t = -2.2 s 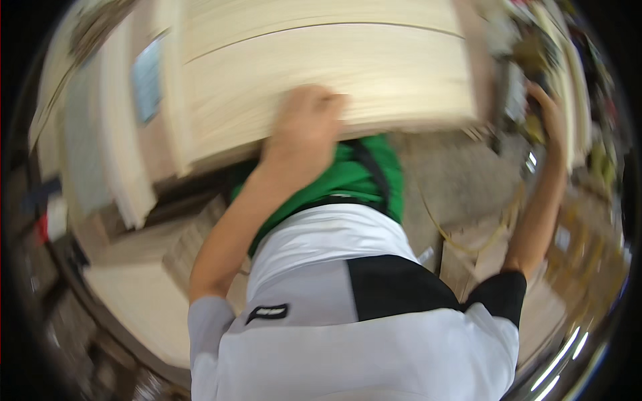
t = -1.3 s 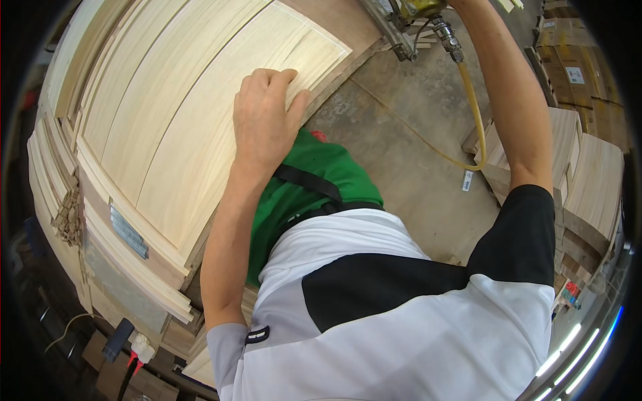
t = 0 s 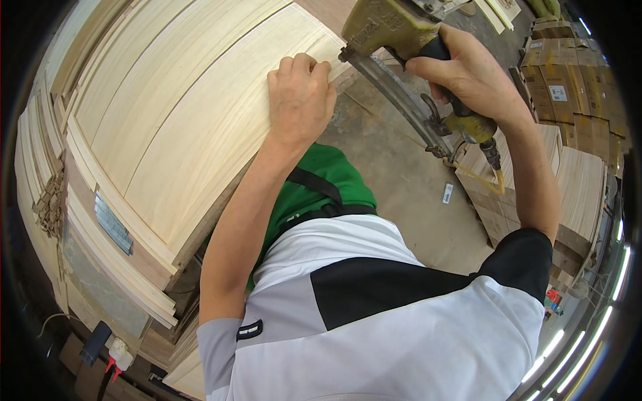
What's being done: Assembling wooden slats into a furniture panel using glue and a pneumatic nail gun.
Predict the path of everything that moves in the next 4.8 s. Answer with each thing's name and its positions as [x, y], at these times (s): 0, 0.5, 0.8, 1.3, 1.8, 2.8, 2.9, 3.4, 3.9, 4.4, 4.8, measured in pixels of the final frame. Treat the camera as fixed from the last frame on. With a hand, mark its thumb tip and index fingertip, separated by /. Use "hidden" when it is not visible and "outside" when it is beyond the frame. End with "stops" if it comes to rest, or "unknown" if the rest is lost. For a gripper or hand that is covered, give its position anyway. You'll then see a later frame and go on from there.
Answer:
olive-yellow pneumatic nail gun: [413, 65] [404, 65] [412, 75] [255, 123] [197, 205] [319, 101] [327, 88] outside outside stops
left hand: [327, 84]/[326, 67] [323, 84]/[323, 70] [297, 127]/[285, 90] [183, 247]/[164, 229] [185, 236]/[173, 227] [183, 245]/[172, 233] [182, 247]/[170, 235] [178, 262]/[170, 247] [108, 246]/[102, 242] [65, 131]/[60, 132] [66, 128]/[63, 135]
right hand: [411, 61]/[421, 56] [410, 69]/[416, 60] [419, 88]/[426, 78] [273, 141]/[284, 114] [217, 226]/[211, 194] [332, 126]/[339, 99] [350, 111]/[360, 89] outside outside outside outside

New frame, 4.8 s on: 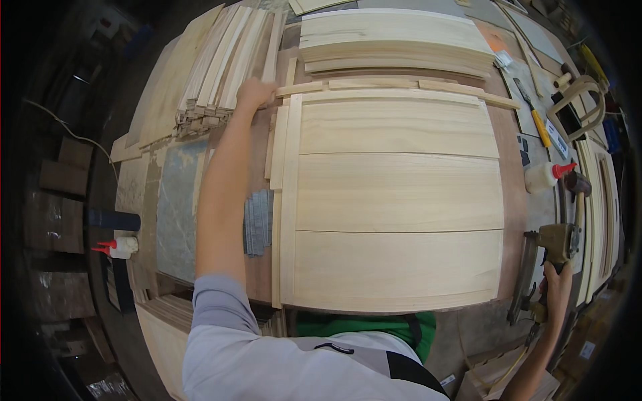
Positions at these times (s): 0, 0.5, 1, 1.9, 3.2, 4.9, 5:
olive-yellow pneumatic nail gun: [548, 265] [545, 258] [545, 257] [545, 259] [543, 273] [555, 236] [557, 277]
narrow pale wooden slat: [273, 52] [372, 143] [361, 146] [493, 199] [488, 200] [487, 192] [489, 189]
left hand: [268, 92]/[260, 92] [365, 206]/[374, 194] [368, 114]/[341, 98] [500, 183]/[496, 161] [503, 175]/[495, 155] [495, 176]/[496, 151] [494, 180]/[496, 157]
right hand: [550, 264]/[552, 265] [548, 259]/[549, 261] [547, 258]/[548, 258] [544, 260]/[547, 262] [548, 260]/[548, 259] [559, 169]/[557, 165] [563, 231]/[562, 227]

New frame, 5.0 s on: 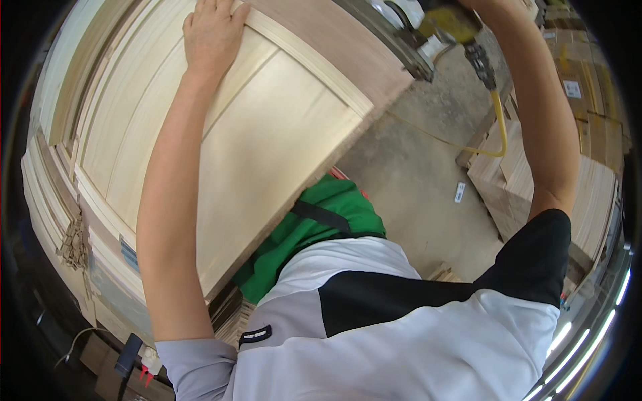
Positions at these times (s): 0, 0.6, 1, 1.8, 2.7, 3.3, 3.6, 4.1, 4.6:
olive-yellow pneumatic nail gun: [436, 22] [457, 103] [451, 96] [463, 142] [467, 105] outside outside outside outside
narrow pale wooden slat: [263, 22] [289, 41] [289, 37] [280, 38] [264, 25] [253, 11] [256, 13] [259, 15] [260, 30]
left hand: [252, 12]/outside [353, 114]/[354, 82] [352, 111]/[355, 82] [359, 109]/[354, 83] [367, 118]/[364, 87] [371, 131]/[370, 93] [369, 129]/[369, 92] [371, 129]/[373, 98] [367, 123]/[369, 116]
right hand: outside [424, 43]/[414, 36] [412, 39]/[407, 29] [450, 125]/[456, 117] [466, 108]/[473, 103] outside outside outside outside

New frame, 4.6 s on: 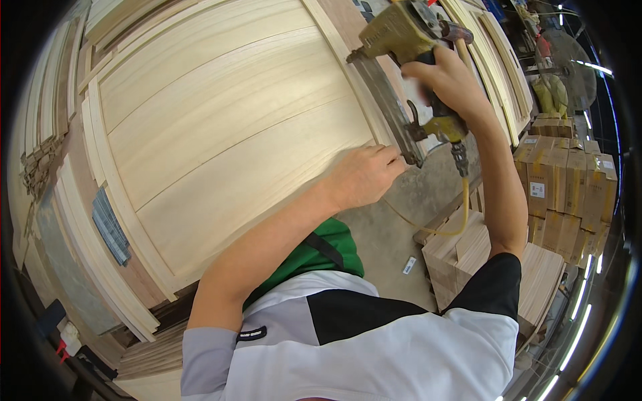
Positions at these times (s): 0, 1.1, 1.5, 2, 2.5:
olive-yellow pneumatic nail gun: [409, 68] [445, 151] [447, 95] [434, 84] [439, 86]
narrow pale wooden slat: [349, 68] [360, 84] stops
left hand: [392, 175]/[396, 170] [345, 107]/[346, 100] [278, 195]/[274, 179] [237, 258]/[227, 239] [237, 264]/[212, 245]
right hand: [408, 72]/[416, 75] [443, 157]/[451, 155] [452, 81]/[447, 86] [443, 86]/[449, 77] [388, 115]/[390, 97]

